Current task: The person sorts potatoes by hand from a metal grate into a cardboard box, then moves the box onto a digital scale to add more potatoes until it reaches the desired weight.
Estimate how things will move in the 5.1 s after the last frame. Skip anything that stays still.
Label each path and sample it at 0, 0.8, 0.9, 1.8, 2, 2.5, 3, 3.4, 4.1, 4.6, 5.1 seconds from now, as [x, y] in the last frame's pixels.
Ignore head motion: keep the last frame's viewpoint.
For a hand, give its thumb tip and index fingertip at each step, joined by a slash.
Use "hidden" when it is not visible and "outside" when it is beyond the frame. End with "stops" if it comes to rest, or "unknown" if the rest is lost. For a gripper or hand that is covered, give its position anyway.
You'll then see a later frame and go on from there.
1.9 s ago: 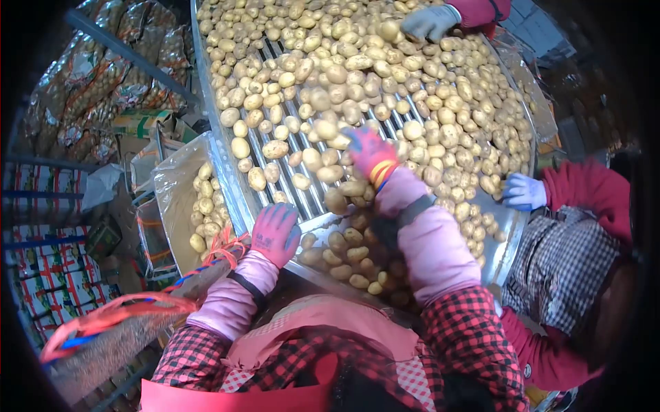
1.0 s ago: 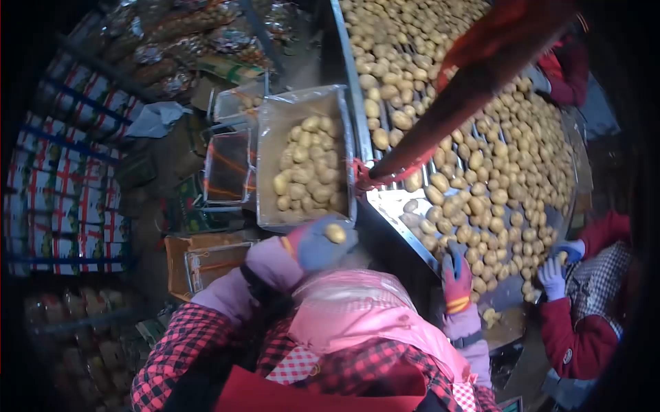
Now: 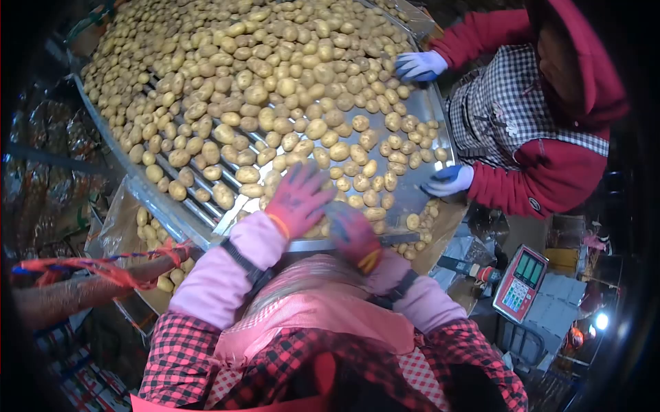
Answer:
round yellow potato: hidden hidden hidden [253, 223] [225, 280] hidden hidden hidden hidden hidden hidden
small oval potato: hidden hidden hidden hidden hidden hidden hidden hidden hidden [278, 230] [231, 266]
left hand: [314, 207]/[327, 188] [223, 216]/[205, 196] [223, 217]/[205, 197] [234, 206]/[264, 204] [200, 265]/[225, 254] [213, 262]/[225, 246] [333, 244]/[335, 213] [274, 195]/[261, 170] [274, 238]/[273, 216] [268, 211]/[296, 208] [244, 271]/[240, 250]
right hand: [331, 232]/[332, 208] [325, 68]/[333, 57] [299, 75]/[308, 65] [341, 168]/[331, 163] [358, 199]/[350, 193] [321, 219]/[320, 196] [371, 258]/[372, 236] [373, 261]/[375, 241] [364, 169]/[383, 153] [350, 194]/[351, 172] [304, 202]/[293, 182]

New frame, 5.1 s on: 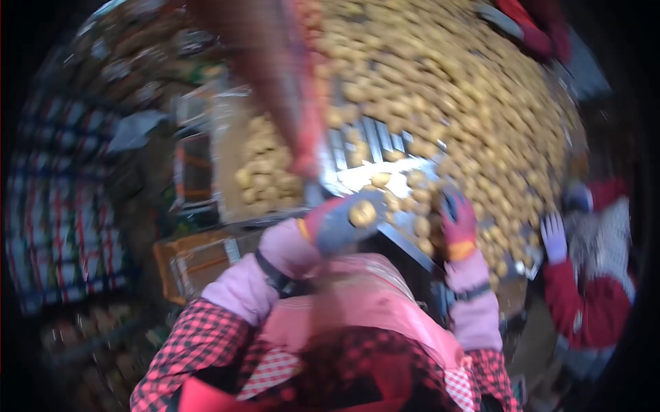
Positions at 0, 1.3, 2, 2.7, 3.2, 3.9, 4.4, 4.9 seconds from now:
large knobby potato: hidden hidden [438, 65] [483, 162] [395, 208] [212, 265] [209, 237] hidden
left hand: [371, 227]/[380, 207] [410, 216]/[424, 202] [379, 175]/[385, 150] [403, 186]/[408, 164] [384, 198]/[405, 189] [196, 260]/[216, 254] [193, 235]/[209, 223] [247, 170]/[271, 168]
right hand: [439, 211]/[444, 190] [437, 201]/[453, 182] [433, 78]/[442, 61] [502, 178]/[477, 155] [471, 204]/[430, 177] [321, 250]/[316, 225] [325, 259]/[322, 238] [390, 279]/[394, 258]

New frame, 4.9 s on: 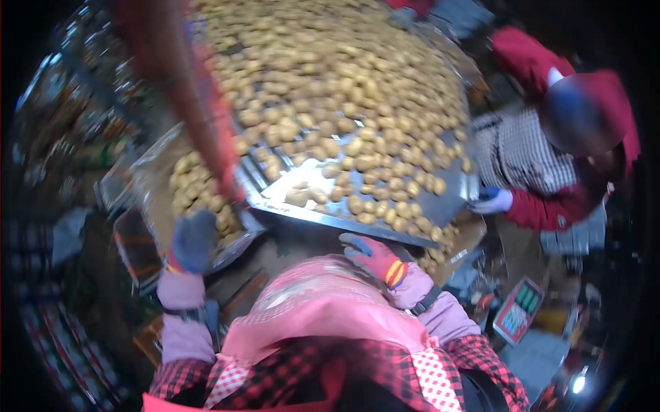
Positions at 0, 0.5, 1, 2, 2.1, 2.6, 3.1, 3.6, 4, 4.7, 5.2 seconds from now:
left hand: [184, 216]/[203, 208] [323, 214]/[323, 182] [288, 171]/[283, 148] [288, 175]/[279, 154] [288, 176]/[279, 154] [284, 175]/[276, 154] [286, 171]/[278, 150] [345, 143]/[350, 125] [332, 209]/[338, 184] [318, 206]/[326, 185] [311, 214]/[317, 192]
right hand: [342, 256]/[338, 238] [376, 219]/[386, 198] [381, 121]/[397, 105] [358, 147]/[366, 126] [394, 111]/[411, 100] [355, 77]/[361, 67] [337, 183]/[331, 157] [404, 236]/[414, 221] [388, 197]/[402, 177] [398, 287]/[404, 271] [407, 200]/[412, 182]

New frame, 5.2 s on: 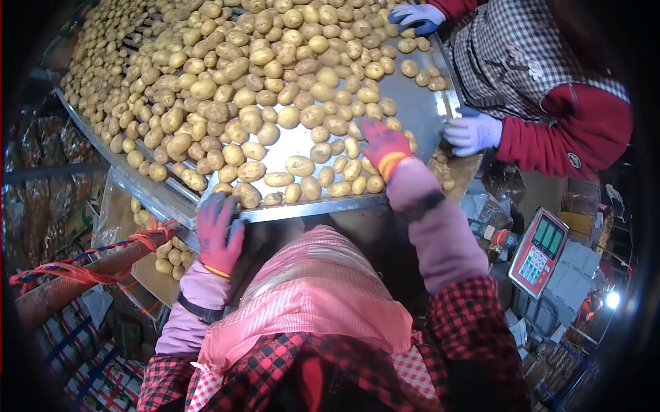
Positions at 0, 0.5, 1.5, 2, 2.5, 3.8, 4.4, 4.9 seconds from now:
handful of small potatoes: hidden [313, 216] [270, 210] [246, 207] [218, 202] [224, 205] [241, 217] [202, 248]
left hand: [239, 225]/[233, 199] [323, 218]/[329, 210] [246, 213]/[248, 194] [249, 178]/[275, 172] [210, 178]/[234, 170] [216, 185]/[237, 176] [224, 191]/[250, 178] [186, 239]/[205, 220]
right hand: [365, 149]/[366, 124] [327, 243]/[328, 206] [337, 165]/[331, 133] [327, 156]/[330, 129] [274, 43]/[289, 22] [303, 93]/[296, 82] [266, 97]/[266, 71] [244, 168]/[234, 140]

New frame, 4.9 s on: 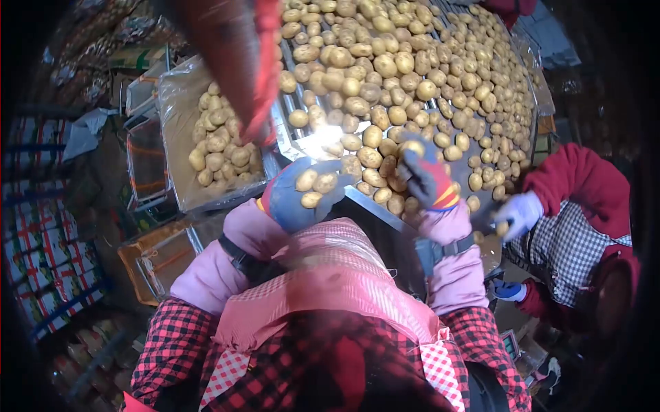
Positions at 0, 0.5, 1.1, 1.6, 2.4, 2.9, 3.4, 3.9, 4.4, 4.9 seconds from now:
handful of small potatoes: [315, 187] [174, 279] hidden hidden hidden hidden hidden hidden hidden hidden
small yellow potato: [412, 150] [218, 251] hidden hidden hidden hidden hidden hidden hidden hidden
small oval potato: hidden hidden hidden hidden hidden [463, 222] [401, 216] [374, 256] [337, 206] hidden
left hand: [310, 167]/[336, 167] [160, 274]/[168, 263] [212, 234]/[232, 226] [365, 92]/[370, 72] [333, 164]/[342, 144] [372, 158]/[382, 132] [309, 207]/[325, 186] [207, 146]/[232, 143] [353, 190]/[365, 200] [413, 172]/[413, 153]
right hand: [402, 160]/[404, 133] [209, 226]/[200, 231] [306, 251]/[305, 235] [396, 261]/[400, 241] [390, 155]/[387, 140] [454, 220]/[460, 213] [393, 215]/[395, 203] [367, 253]/[364, 241] [422, 201]/[433, 181] [424, 197]/[410, 193]

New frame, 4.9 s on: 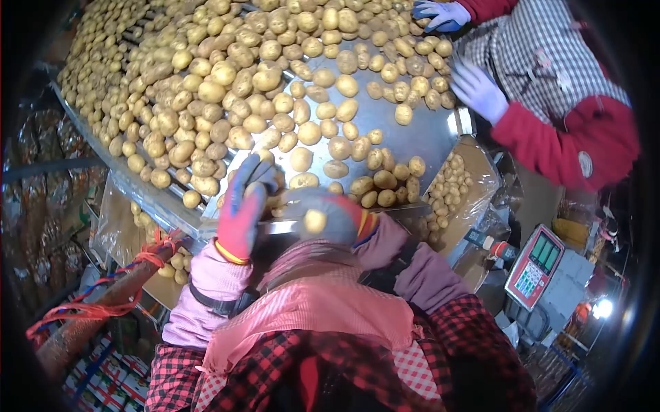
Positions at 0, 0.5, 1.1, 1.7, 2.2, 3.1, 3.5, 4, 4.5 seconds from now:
round brownish potato: hidden [456, 206] [459, 227] hidden hidden hidden hidden hidden hidden
left hand: [268, 197]/[267, 169] [281, 152]/[287, 114] [297, 204]/[289, 170] [294, 221]/[288, 190] [278, 224]/[273, 196] [249, 207]/[243, 182] [249, 101]/[224, 78] [263, 199]/[256, 168] [226, 231]/[205, 208]
right hand: [310, 198]/[295, 203] [462, 222]/[453, 212] [441, 223]/[434, 209] [365, 163]/[373, 132] [402, 177]/[414, 154] [294, 121]/[291, 97] [465, 209]/[468, 200] [356, 169]/[366, 131] [234, 98]/[228, 75]

